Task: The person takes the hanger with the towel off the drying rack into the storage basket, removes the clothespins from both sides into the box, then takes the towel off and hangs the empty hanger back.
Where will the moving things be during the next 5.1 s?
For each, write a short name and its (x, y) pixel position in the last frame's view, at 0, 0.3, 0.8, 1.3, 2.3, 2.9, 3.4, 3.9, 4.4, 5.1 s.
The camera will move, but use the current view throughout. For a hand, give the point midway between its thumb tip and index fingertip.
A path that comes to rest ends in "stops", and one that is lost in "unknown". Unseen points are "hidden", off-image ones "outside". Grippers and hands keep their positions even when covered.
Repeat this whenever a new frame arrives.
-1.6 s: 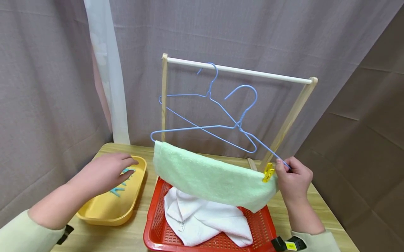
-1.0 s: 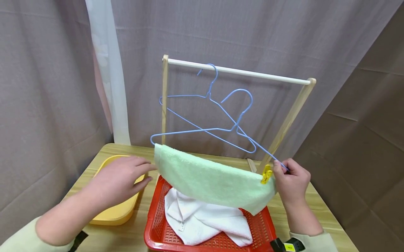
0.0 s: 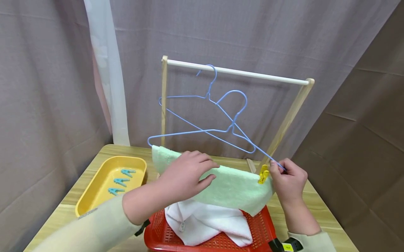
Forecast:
light green towel: (218, 189) (221, 194) (197, 173) (197, 171) (201, 173) (201, 173) (202, 173) (201, 173) (195, 172) (221, 187)
yellow clothespin: (264, 174) (263, 175) (262, 174) (262, 173) (264, 174) (264, 174) (263, 171) (262, 171) (250, 169) (219, 164)
left hand: (223, 171) (239, 172) (257, 174) (267, 168) (271, 171) (271, 169) (271, 165) (270, 165) (260, 167) (230, 164)

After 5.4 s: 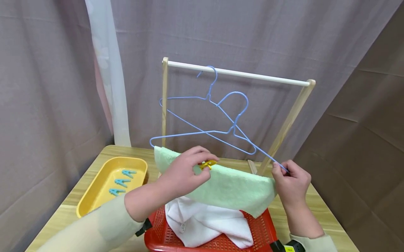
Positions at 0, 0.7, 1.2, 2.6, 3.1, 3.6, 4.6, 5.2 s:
yellow clothespin: (208, 165) (180, 165) (168, 168) (131, 185) (124, 195) (120, 203) (118, 203) (112, 209)
left hand: (219, 165) (192, 166) (176, 169) (139, 188) (129, 200) (124, 208) (124, 206) (132, 197)
right hand: (284, 168) (284, 169) (285, 169) (289, 172) (289, 172) (287, 172) (288, 173) (291, 173)

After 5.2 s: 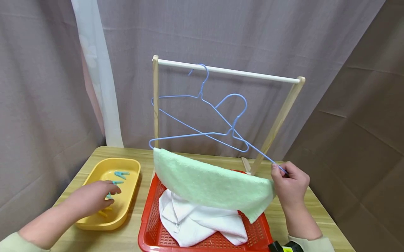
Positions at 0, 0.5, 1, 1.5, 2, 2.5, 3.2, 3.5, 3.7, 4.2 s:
left hand: (125, 198) (140, 182) (157, 163) (163, 158) (164, 158) (167, 162) (171, 169) (172, 173) (173, 176) (174, 179)

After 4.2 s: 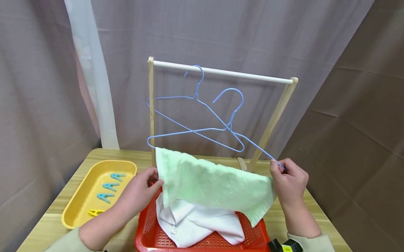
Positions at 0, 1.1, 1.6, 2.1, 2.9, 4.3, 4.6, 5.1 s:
left hand: (170, 180) (167, 181) (165, 172) (159, 154) (163, 156) (171, 171) (172, 174) (174, 179)

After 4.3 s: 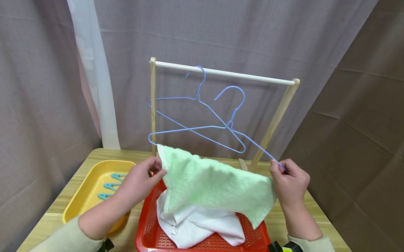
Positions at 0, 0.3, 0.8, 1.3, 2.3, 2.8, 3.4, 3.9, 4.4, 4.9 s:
left hand: (172, 171) (173, 175) (174, 179) (174, 182) (172, 184) (171, 174) (161, 156) (162, 156) (167, 163) (170, 171)

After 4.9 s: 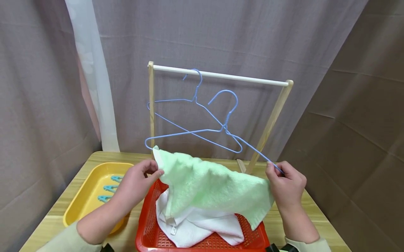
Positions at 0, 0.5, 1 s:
left hand: (169, 171) (173, 178) (176, 184)

